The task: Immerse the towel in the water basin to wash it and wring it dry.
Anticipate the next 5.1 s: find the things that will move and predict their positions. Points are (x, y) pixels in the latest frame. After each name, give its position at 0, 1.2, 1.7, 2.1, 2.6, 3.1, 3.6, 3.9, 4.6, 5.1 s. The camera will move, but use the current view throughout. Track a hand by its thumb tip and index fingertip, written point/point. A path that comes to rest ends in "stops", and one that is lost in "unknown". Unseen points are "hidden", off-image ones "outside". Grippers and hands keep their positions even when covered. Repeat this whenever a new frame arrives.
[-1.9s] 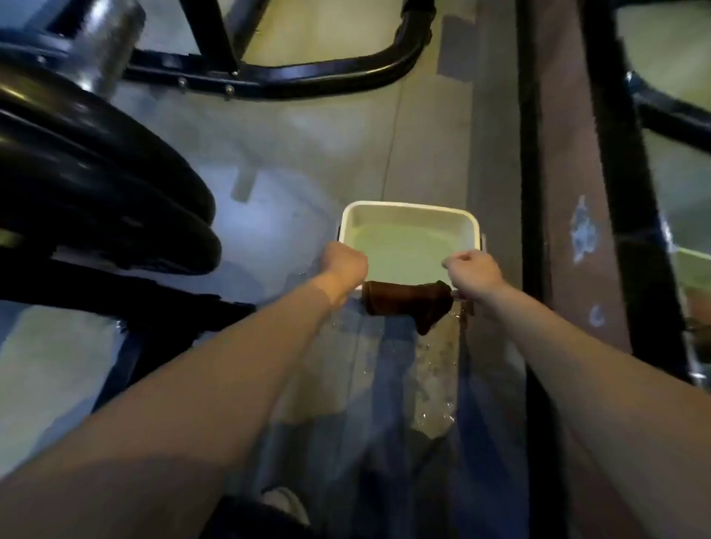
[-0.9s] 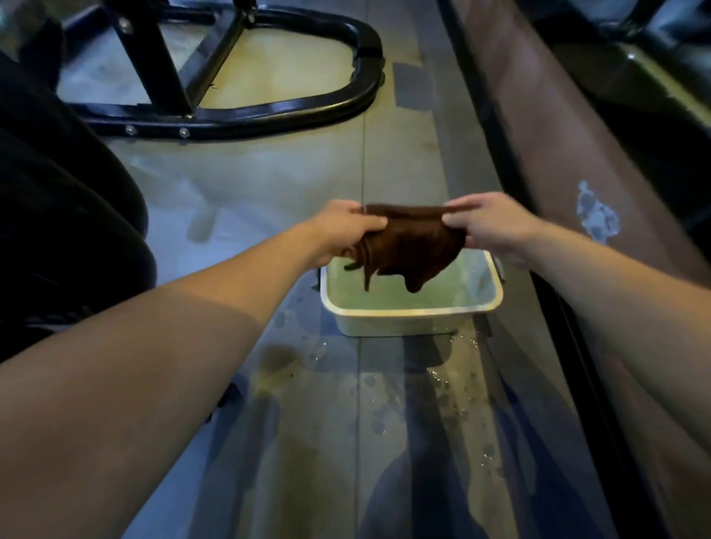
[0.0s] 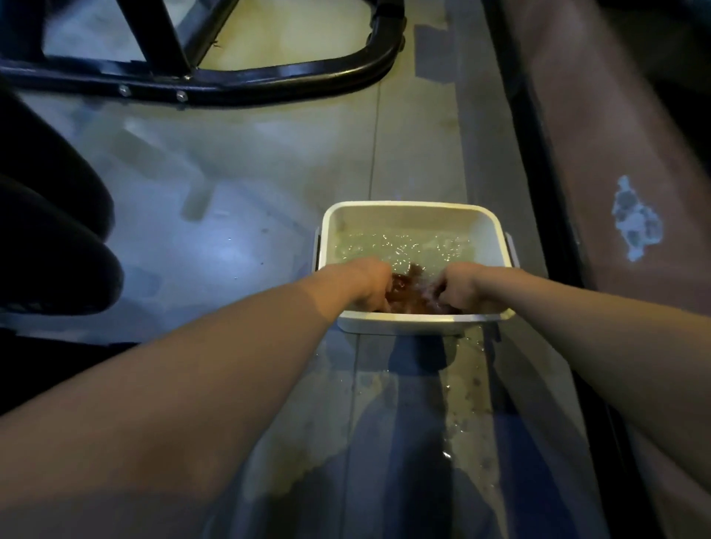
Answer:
brown towel: (410, 293) (406, 296) (414, 263) (410, 291) (418, 256) (412, 262) (406, 249) (419, 221) (411, 239) (420, 255)
left hand: (389, 305)/(380, 301) (385, 288)/(374, 292) (388, 248)/(381, 257) (370, 288)/(366, 295) (401, 244)/(391, 252) (387, 241)/(379, 254) (412, 202)/(404, 223) (407, 195)/(407, 205) (380, 245)/(383, 226) (396, 265)/(402, 254)
right hand: (442, 301)/(441, 303) (436, 286)/(440, 294) (453, 231)/(443, 226) (445, 298)/(442, 300) (443, 237)/(442, 244) (440, 247)/(439, 261) (427, 214)/(406, 219) (409, 288)/(419, 219) (426, 256)/(431, 245) (417, 278)/(433, 245)

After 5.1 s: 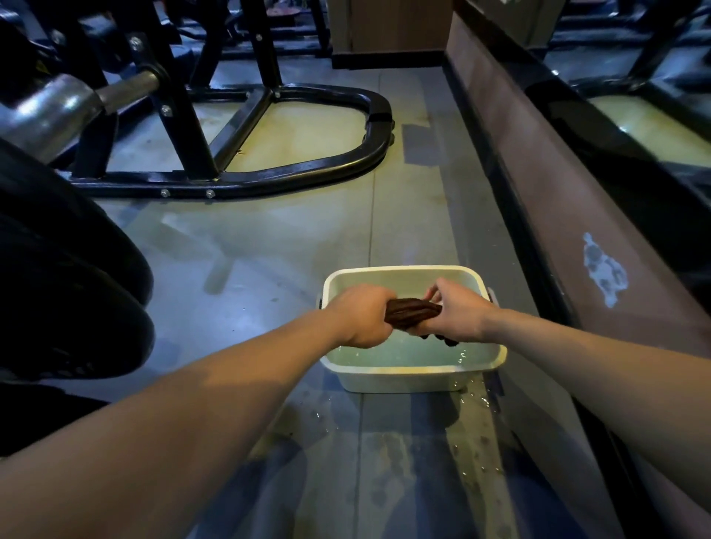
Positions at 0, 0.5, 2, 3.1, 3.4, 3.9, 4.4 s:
brown towel: (410, 312) (388, 284) (391, 293) (388, 274) (387, 279) (394, 282) (401, 293)
left hand: (388, 322)/(394, 312) (414, 270)/(411, 302) (433, 298)/(408, 312) (386, 293)/(383, 294) (411, 291)/(408, 298) (377, 297)/(378, 289) (397, 303)/(406, 270)
right hand: (408, 333)/(422, 302) (400, 289)/(395, 261) (396, 293)/(394, 277) (422, 318)/(413, 238) (395, 285)/(394, 247) (401, 289)/(413, 298) (402, 318)/(397, 291)

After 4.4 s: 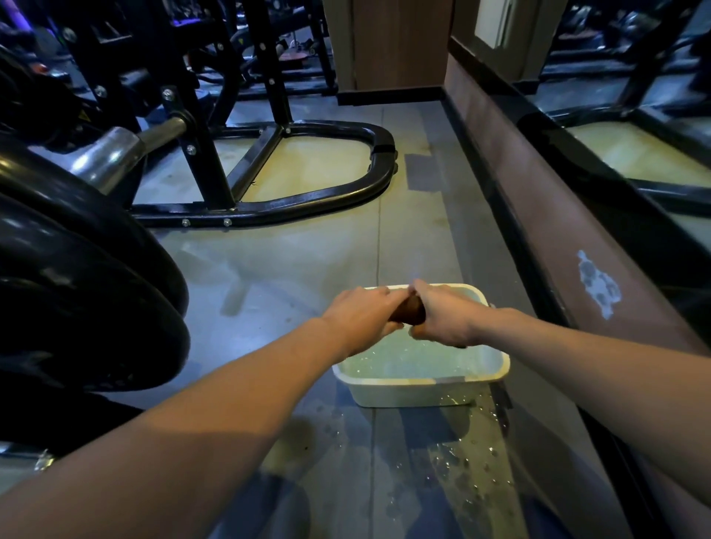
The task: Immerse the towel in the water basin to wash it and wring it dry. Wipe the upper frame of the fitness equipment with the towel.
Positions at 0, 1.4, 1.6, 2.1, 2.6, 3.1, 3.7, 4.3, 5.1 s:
brown towel: (409, 308) (408, 301) (407, 294) (403, 290) (532, 181) hidden hidden hidden hidden
left hand: (405, 317)/(413, 287) (388, 289)/(395, 280) (390, 279)/(396, 268) (426, 314)/(417, 305) (557, 235)/(496, 187) unknown
right hand: (410, 332)/(405, 307) (408, 327)/(410, 326) (400, 326)/(405, 315) (441, 285)/(446, 280) (534, 169)/(484, 182) unknown

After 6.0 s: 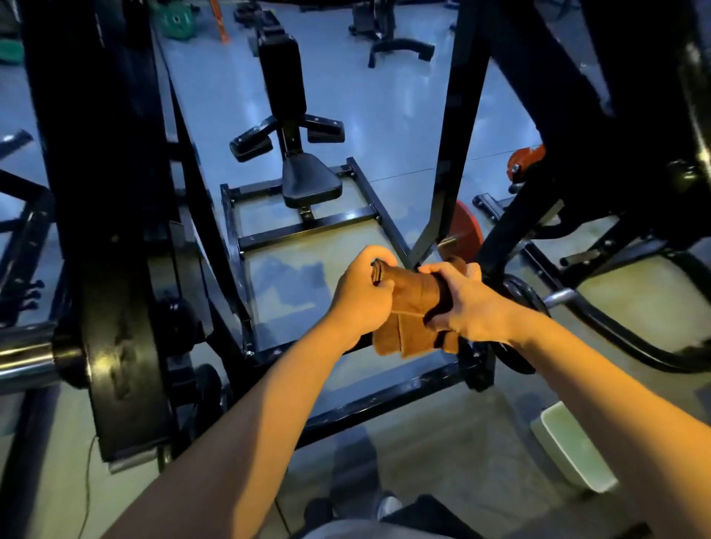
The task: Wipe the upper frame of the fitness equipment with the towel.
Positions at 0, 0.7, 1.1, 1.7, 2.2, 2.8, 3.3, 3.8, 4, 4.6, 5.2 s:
brown towel: (417, 308) (460, 294) (470, 286) (441, 257) (448, 265) (183, 345) (162, 357) (115, 379) (89, 301) (107, 408) (59, 296)
left hand: (383, 283)/(399, 263) (430, 266)/(437, 263) (417, 271)/(426, 265) (452, 280)/(464, 248) (425, 263)/(415, 232) (150, 259)/(159, 226) outside/(15, 265) (16, 321)/(43, 324) (26, 325)/(52, 307) outside/(9, 355) (2, 306)/outside
right hand: (432, 326)/(419, 271) (479, 283)/(464, 280) (499, 291)/(483, 262) (490, 274)/(458, 296) (439, 245)/(427, 242) (109, 342)/(99, 283) (178, 242)/(89, 295) (110, 406)/(110, 339) (86, 323)/(86, 241) (117, 435)/(58, 390) (83, 325)/(16, 277)

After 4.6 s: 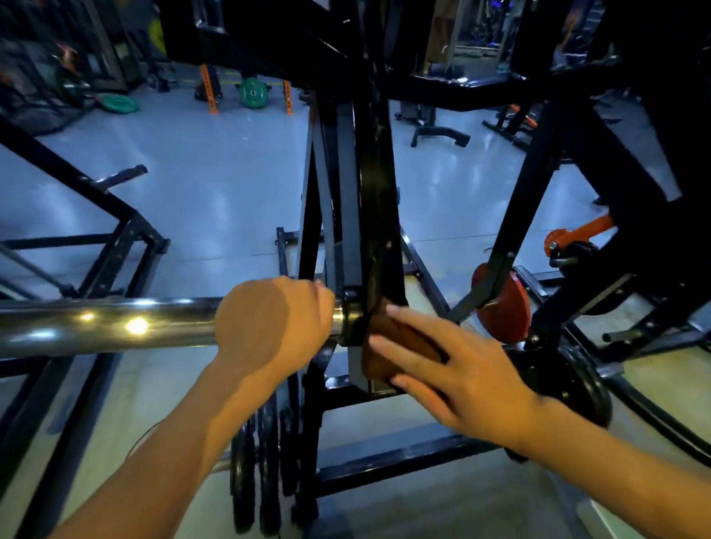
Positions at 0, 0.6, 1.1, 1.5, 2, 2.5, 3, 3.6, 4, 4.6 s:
brown towel: (398, 348) (386, 270) (387, 261) (384, 255) (390, 359) (382, 263) (382, 269) (399, 356) (387, 343) (378, 290)
left hand: (301, 292)/(294, 313) (317, 276)/(290, 323) (316, 276)/(294, 322) (319, 274)/(293, 322) (318, 275)/(291, 316) (314, 279)/(294, 321) (315, 277)/(293, 319) (318, 273)/(294, 322) (317, 272)/(295, 320) (315, 267)/(295, 316)
right hand: (395, 370)/(373, 330) (392, 291)/(367, 255) (396, 289)/(379, 247) (397, 280)/(375, 241) (393, 380)/(362, 356) (392, 279)/(366, 248) (396, 293)/(375, 257) (403, 369)/(378, 347) (392, 364)/(371, 333) (389, 310)/(361, 279)

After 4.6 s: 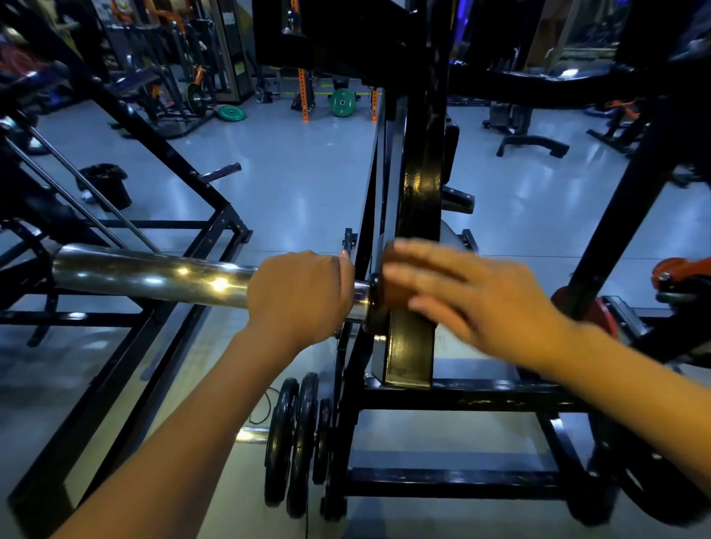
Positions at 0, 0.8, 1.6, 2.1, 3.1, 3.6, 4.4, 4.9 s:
brown towel: (404, 278) (408, 312) (408, 317) (399, 294) (398, 309) (395, 299) (407, 287) (416, 245)
right hand: (414, 300)/(388, 264) (415, 332)/(388, 299) (419, 331)/(388, 298) (413, 304)/(380, 270) (415, 326)/(379, 294) (417, 311)/(378, 282) (422, 299)/(390, 267) (426, 265)/(402, 226)

